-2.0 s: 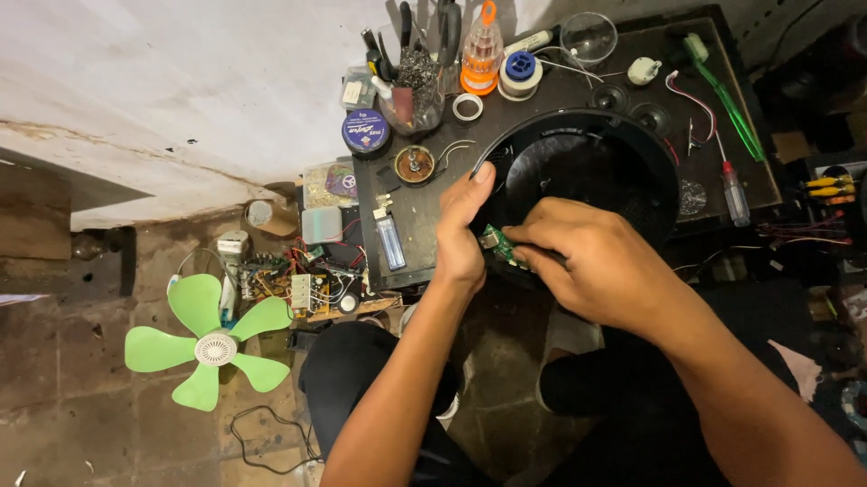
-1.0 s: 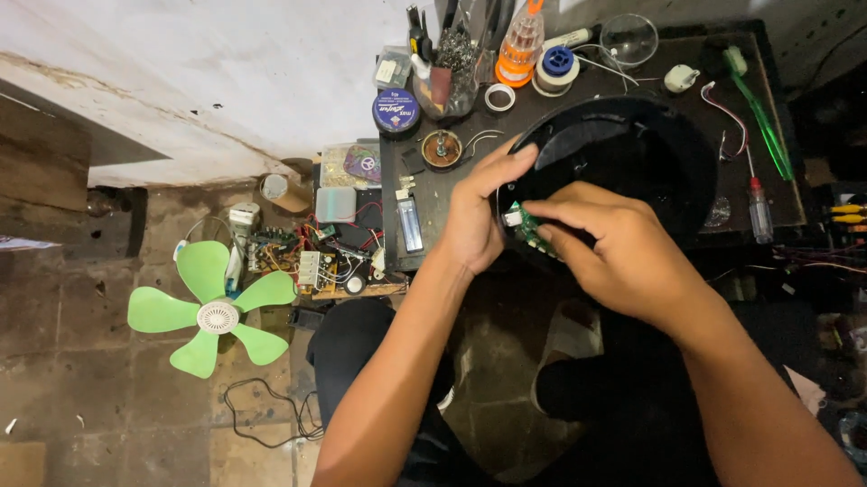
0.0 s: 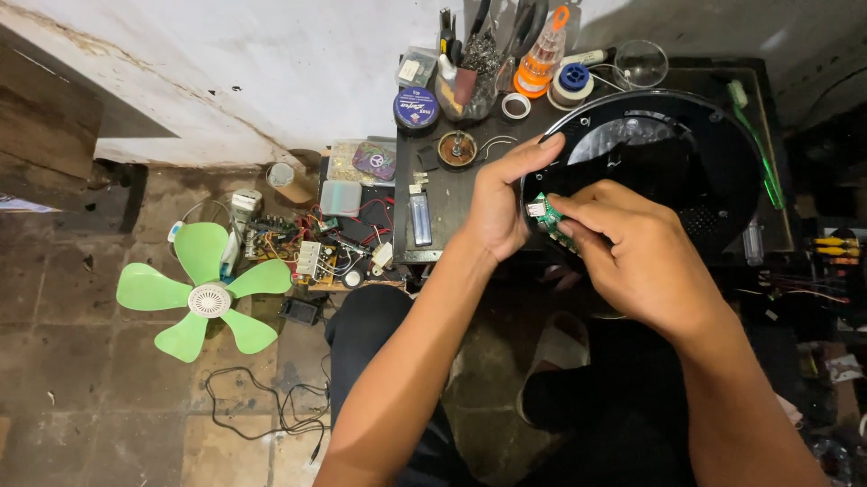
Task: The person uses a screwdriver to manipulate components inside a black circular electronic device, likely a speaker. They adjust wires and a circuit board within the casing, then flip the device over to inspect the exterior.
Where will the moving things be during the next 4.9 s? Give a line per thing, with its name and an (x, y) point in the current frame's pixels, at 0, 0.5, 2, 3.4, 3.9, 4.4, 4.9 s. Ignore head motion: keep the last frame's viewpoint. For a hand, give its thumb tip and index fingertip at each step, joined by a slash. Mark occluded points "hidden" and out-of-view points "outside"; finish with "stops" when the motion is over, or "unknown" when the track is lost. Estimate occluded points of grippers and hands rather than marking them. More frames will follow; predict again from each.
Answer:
black round speaker casing: (641, 180) (635, 182) (631, 186) (611, 187) (605, 187) (600, 187) (595, 184)
green circuit board: (553, 222) (548, 222) (548, 227) (541, 231) stops
left hand: (556, 147)/(564, 137) (556, 146)/(565, 131) (575, 141)/(590, 108) (565, 136)/(569, 118) (562, 130)/(569, 139) (556, 133)/(558, 117) (553, 125)/(554, 113)
right hand: (566, 226)/(545, 200) (566, 224)/(539, 202) (573, 242)/(538, 199) (558, 239)/(529, 203) (554, 239)/(525, 205) (607, 212)/(580, 190) (625, 201)/(599, 188)

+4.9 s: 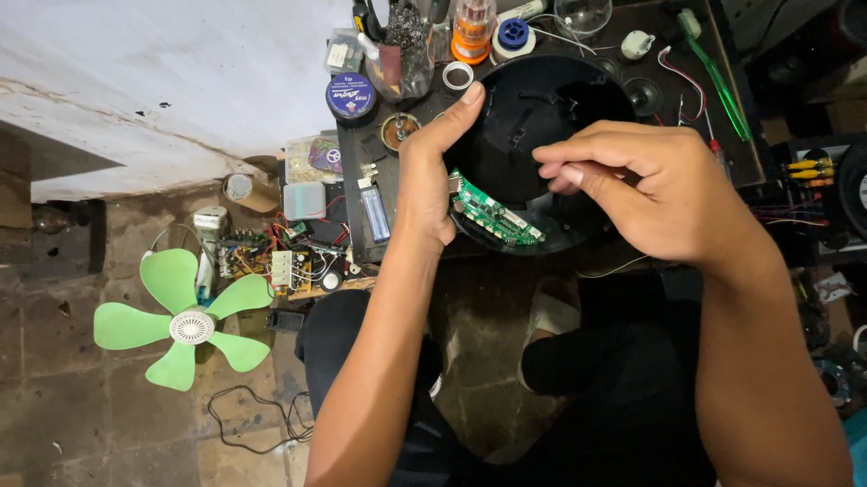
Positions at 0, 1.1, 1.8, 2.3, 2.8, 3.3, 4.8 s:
black round speaker casing: (538, 154) (520, 161) (536, 150) (540, 149) (539, 146) (554, 122) (519, 78)
green circuit board: (494, 215) (502, 218) (526, 208) (529, 207) (526, 204) (543, 193) (518, 156)
screwdriver with clear and red handle: (715, 147) (715, 147) (741, 151) (811, 114) (741, 109) (723, 110) (626, 162)
left hand: (477, 98)/(483, 82) (460, 118)/(469, 123) (468, 121)/(488, 147) (479, 128)/(476, 121) (473, 125)/(478, 120) (466, 115)/(473, 153) (412, 99)/(426, 83)
right hand: (567, 170)/(537, 160) (742, 86)/(740, 80) (717, 163)/(735, 162) (783, 123)/(795, 120) (712, 126)/(718, 112) (694, 134)/(692, 115) (595, 113)/(589, 103)

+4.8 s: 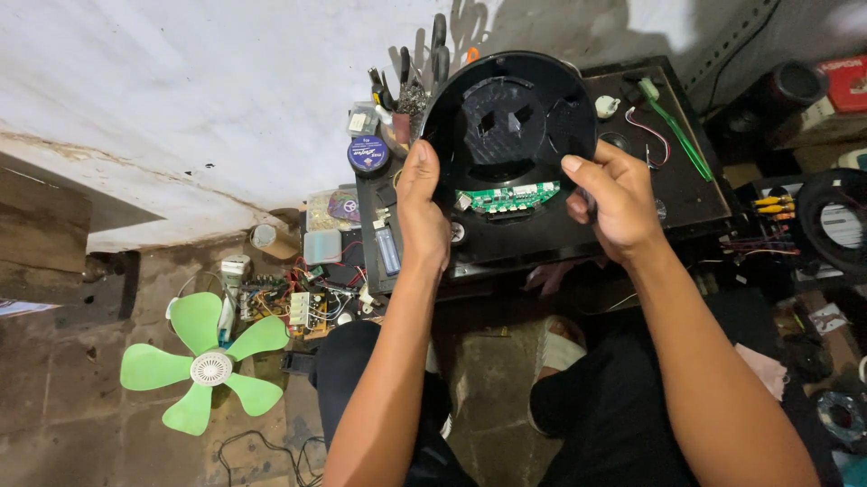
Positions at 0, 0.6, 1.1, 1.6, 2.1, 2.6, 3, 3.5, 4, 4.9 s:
black round speaker casing: (507, 135) (516, 122) (508, 128) (492, 122) (482, 114) (483, 112) (480, 113) (480, 112) (480, 112) (503, 118)
green circuit board: (511, 198) (518, 189) (517, 192) (509, 182) (505, 177) (505, 176) (501, 176) (504, 175) (505, 175) (517, 187)
screwdriver with clear and red handle: (588, 192) (589, 185) (598, 167) (608, 148) (613, 147) (601, 154) (605, 148) (608, 143) (600, 155) (605, 154)
left hand: (421, 155)/(432, 142) (487, 158)/(472, 144) (485, 181)/(482, 176) (479, 175)/(465, 168) (477, 172)/(467, 164) (476, 169)/(460, 161) (475, 167)/(454, 156) (471, 169)/(457, 165) (479, 170)/(467, 164) (487, 174)/(468, 165)
right hand: (567, 159)/(562, 152) (574, 157)/(569, 147) (572, 163)/(566, 150) (591, 147)/(581, 124) (595, 144)/(589, 121) (574, 165)/(577, 127) (594, 155)/(586, 119) (598, 148)/(592, 124) (575, 162)/(577, 145) (585, 157)/(590, 125)

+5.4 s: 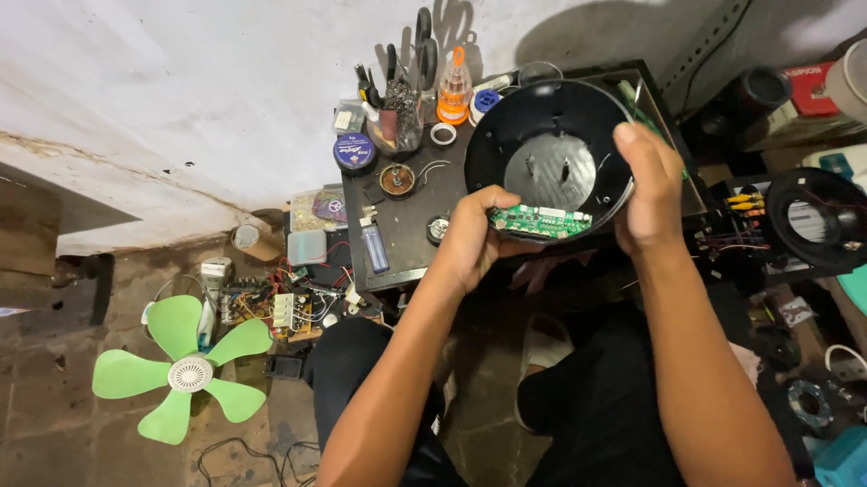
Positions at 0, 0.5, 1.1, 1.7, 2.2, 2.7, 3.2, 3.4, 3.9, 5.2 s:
black round speaker casing: (553, 160) (558, 177) (557, 175) (547, 171) (542, 154) (536, 146) (532, 142) (534, 138) (543, 136) (551, 131)
green circuit board: (539, 223) (535, 215) (516, 210) (517, 209) (542, 215) (537, 208) (514, 207) (515, 205) (526, 202) hidden
screwdriver with clear and red handle: hidden hidden (628, 128) (622, 120) (650, 138) (641, 172) (541, 224) (543, 224) (543, 233) (630, 152)
left hand: (513, 199)/(511, 209) (524, 211)/(554, 228) (516, 211)/(540, 221) (513, 208)/(541, 216) (506, 202)/(503, 209) (500, 194)/(495, 195) (486, 167)/(504, 166) (474, 161)/(495, 151) (470, 155)/(505, 157) (531, 190)/(516, 146)
right hand: (621, 133)/(632, 165) (622, 105)/(639, 167) (600, 103)/(626, 158) (598, 103)/(631, 157) (620, 121)/(619, 107) (591, 146)/(606, 135) (503, 243)/(512, 190) (517, 234)/(513, 188) (522, 235)/(519, 187) (583, 179)/(566, 155)

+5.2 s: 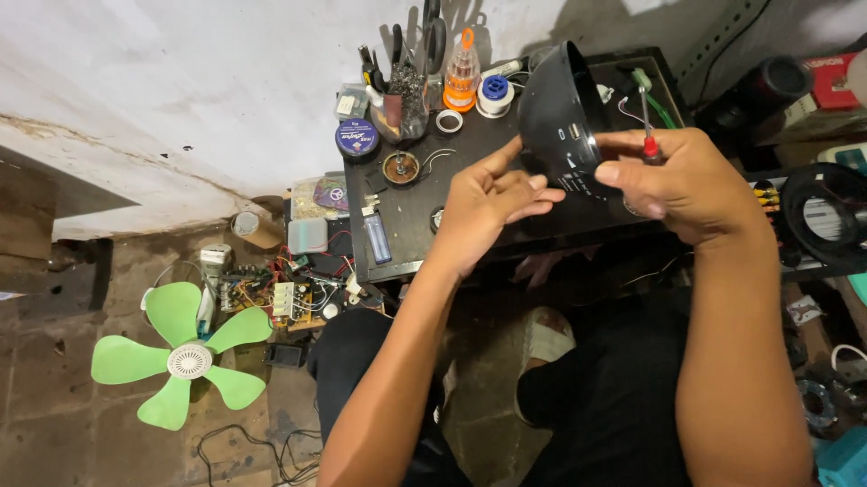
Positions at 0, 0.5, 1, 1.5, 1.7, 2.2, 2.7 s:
black round speaker casing: (566, 122) (569, 119) (560, 120) (568, 106) (572, 106) (571, 111) (596, 114)
screwdriver with clear and red handle: (650, 146) (655, 138) (632, 154) (562, 203) (560, 208) (557, 217) (564, 200)
left hand: (544, 185)/(528, 137) (550, 183)/(532, 133) (532, 157)/(517, 131) (457, 128)/(506, 125) (451, 123)/(509, 117) (435, 132)/(501, 118) (472, 150)/(520, 134)
right hand: (599, 174)/(581, 148) (614, 157)/(596, 139) (578, 179)/(572, 142) (522, 206)/(525, 161) (531, 204)/(532, 160) (522, 204)/(526, 163) (535, 186)/(542, 166)

